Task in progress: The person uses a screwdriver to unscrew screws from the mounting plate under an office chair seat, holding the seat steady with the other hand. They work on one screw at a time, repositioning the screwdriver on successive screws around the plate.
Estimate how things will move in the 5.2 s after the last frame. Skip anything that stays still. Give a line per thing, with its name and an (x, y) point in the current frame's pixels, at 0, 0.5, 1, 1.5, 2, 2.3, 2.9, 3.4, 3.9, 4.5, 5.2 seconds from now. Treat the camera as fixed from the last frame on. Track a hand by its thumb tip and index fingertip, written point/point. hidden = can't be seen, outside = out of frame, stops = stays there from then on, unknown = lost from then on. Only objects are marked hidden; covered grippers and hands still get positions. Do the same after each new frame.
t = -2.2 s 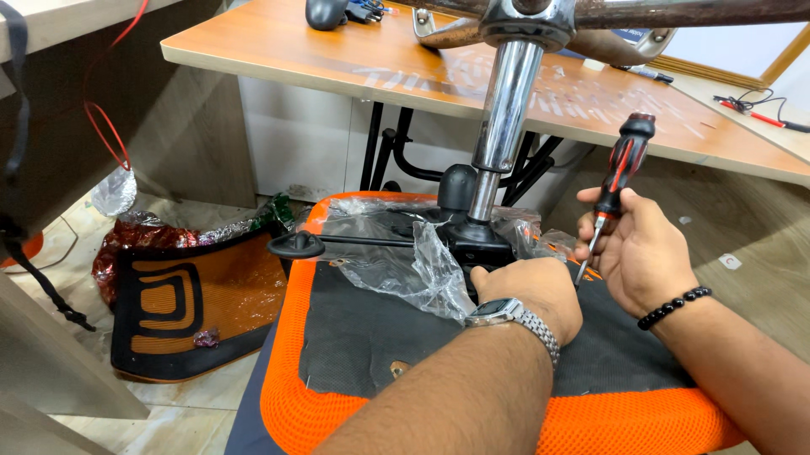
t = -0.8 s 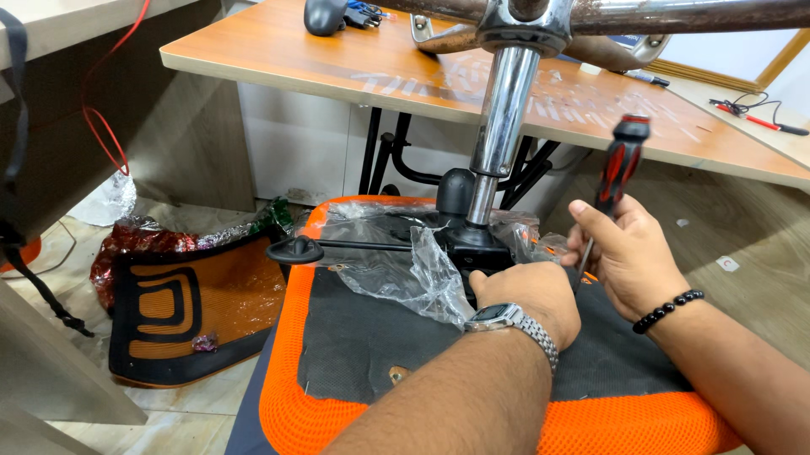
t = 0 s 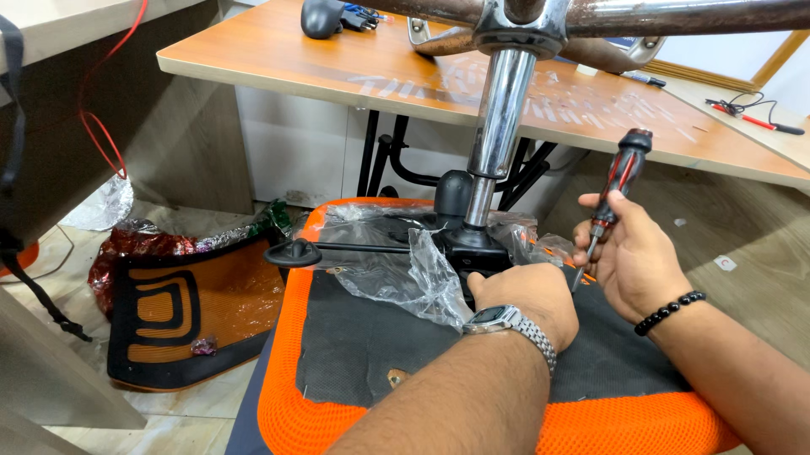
red and black screwdriver: (610, 202) (615, 199) (611, 196) (594, 196) (604, 194) (612, 203) (602, 203) (612, 203) (614, 201) (613, 203) (607, 199)
right hand: (612, 197)/(585, 203) (604, 199)/(585, 207) (586, 203)/(592, 211) (593, 205)/(589, 212) (599, 205)/(587, 211) (612, 204)/(590, 213) (613, 204)/(583, 209) (613, 204)/(588, 213) (601, 205)/(587, 213) (610, 209)/(591, 214) (597, 206)/(583, 214)

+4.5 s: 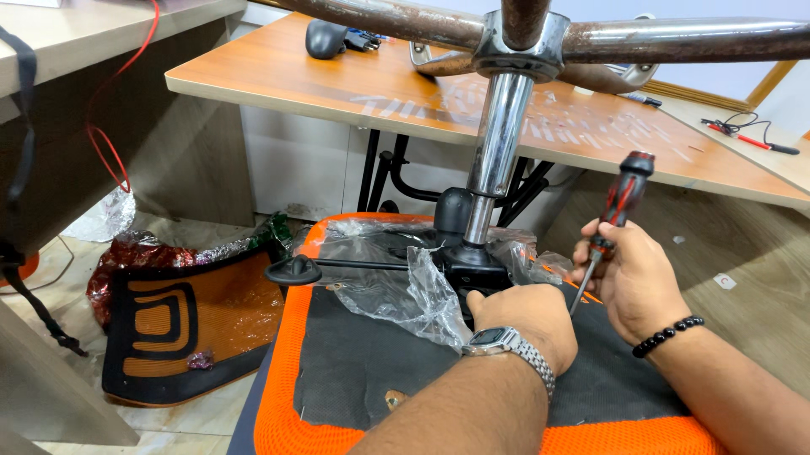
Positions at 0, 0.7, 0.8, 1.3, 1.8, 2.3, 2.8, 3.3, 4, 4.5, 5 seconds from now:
red and black screwdriver: (613, 220) (606, 216) (604, 217) (632, 226) (607, 217) (622, 222) (603, 218) (596, 219) (579, 220) stops
right hand: (610, 226)/(591, 231) (597, 223)/(583, 231) (609, 223)/(580, 229) (588, 227)/(591, 243) (599, 229)/(587, 242) (594, 221)/(585, 237) (585, 222)/(587, 236) (579, 229)/(578, 226) (569, 233)/(571, 230) (592, 217)/(564, 231) (573, 223)/(576, 233)

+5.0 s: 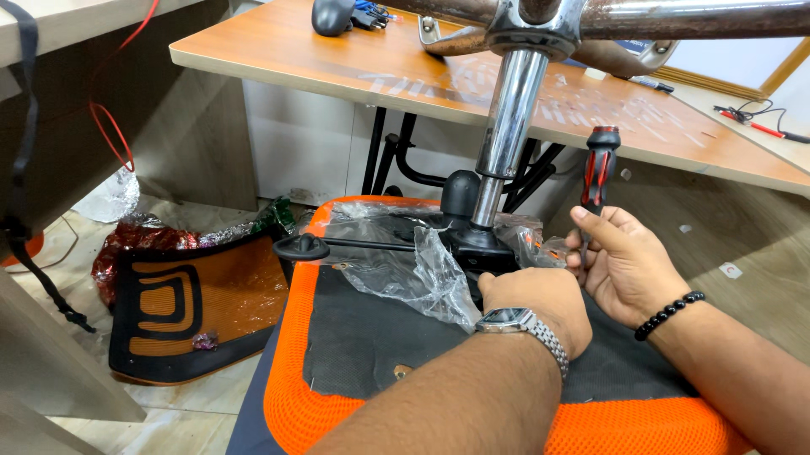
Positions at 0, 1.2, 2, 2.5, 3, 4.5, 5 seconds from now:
red and black screwdriver: (591, 202) (610, 209) (626, 212) (616, 207) stops
right hand: (583, 209)/(586, 219) (629, 197)/(592, 213) (664, 187)/(610, 214) (647, 186)/(615, 210) (647, 187)/(601, 210) (637, 191)/(599, 196) (645, 197)/(600, 215)

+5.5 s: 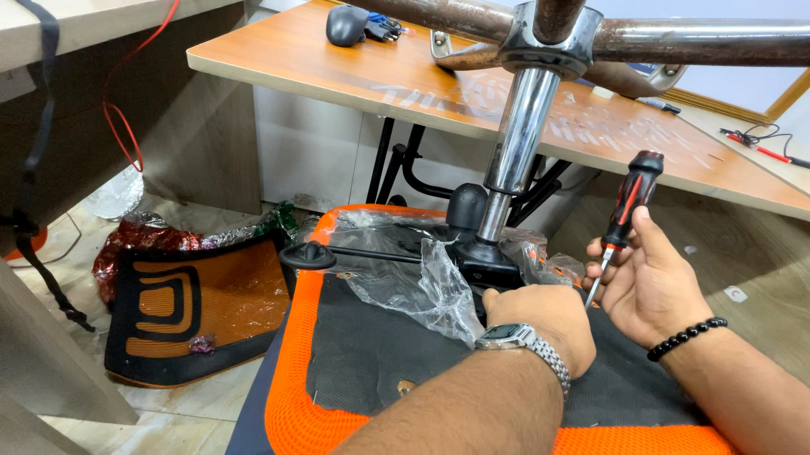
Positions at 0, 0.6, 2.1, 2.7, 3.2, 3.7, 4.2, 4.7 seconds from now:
red and black screwdriver: (620, 225) (623, 217) (630, 227) (634, 226) (629, 231) (597, 223) (606, 229) (609, 227)
left hand: (563, 343)/(563, 339) (561, 341)/(561, 330) (569, 341)/(565, 333) (566, 313)/(542, 324) (569, 345)/(565, 335) stops
right hand: (648, 210)/(609, 229) (622, 217)/(606, 229) (648, 223)/(622, 224) (654, 219)/(619, 220) (652, 214)/(624, 220) (611, 198)/(584, 210) (626, 196)/(597, 220) (630, 202)/(600, 224)

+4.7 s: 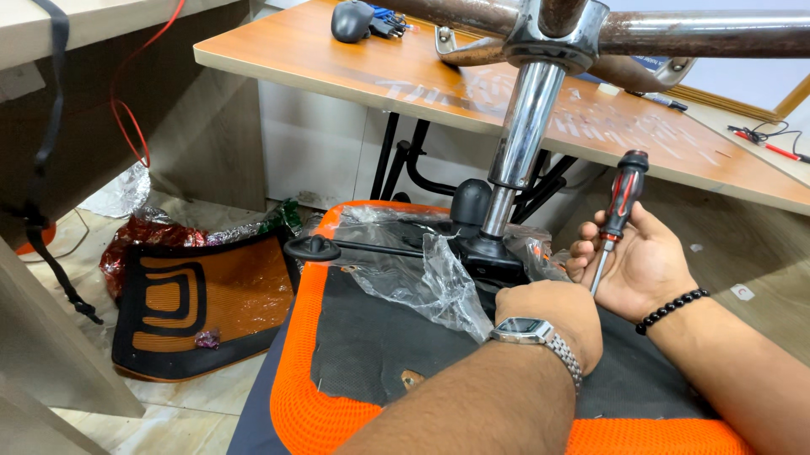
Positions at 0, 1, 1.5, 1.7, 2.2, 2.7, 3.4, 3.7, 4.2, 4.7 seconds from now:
red and black screwdriver: (614, 221) (612, 216) (611, 216) (612, 215) (615, 215) (607, 213) (607, 208) (600, 212) (604, 208) (615, 213)
right hand: (635, 196)/(604, 218) (643, 186)/(601, 215) (632, 190)/(601, 214) (635, 194)/(591, 211) (643, 189)/(608, 214) (626, 197)/(605, 212) (618, 208)/(593, 219) (621, 215)/(595, 229) (621, 205)/(585, 221) (636, 207)/(599, 224)

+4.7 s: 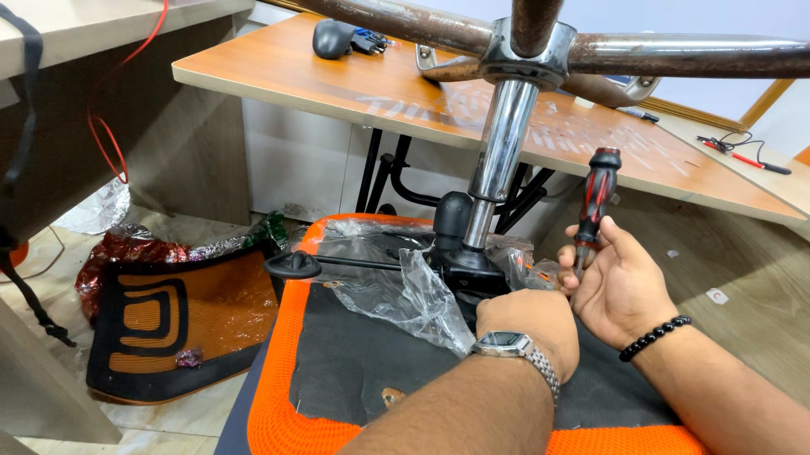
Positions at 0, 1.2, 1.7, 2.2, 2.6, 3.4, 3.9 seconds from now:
red and black screwdriver: (590, 224) (593, 224) (607, 225) stops
left hand: (549, 342)/(550, 330) (551, 338)/(550, 333) (548, 342)/(547, 334) (550, 340)/(549, 332) (549, 345)/(548, 335) (566, 347)/(558, 338) (562, 351)/(557, 341)
right hand: (609, 217)/(575, 234) (620, 213)/(580, 232) (636, 212)/(587, 232) (627, 217)/(585, 231) (626, 212)/(599, 232) (627, 208)/(581, 225) (627, 206)/(585, 224)

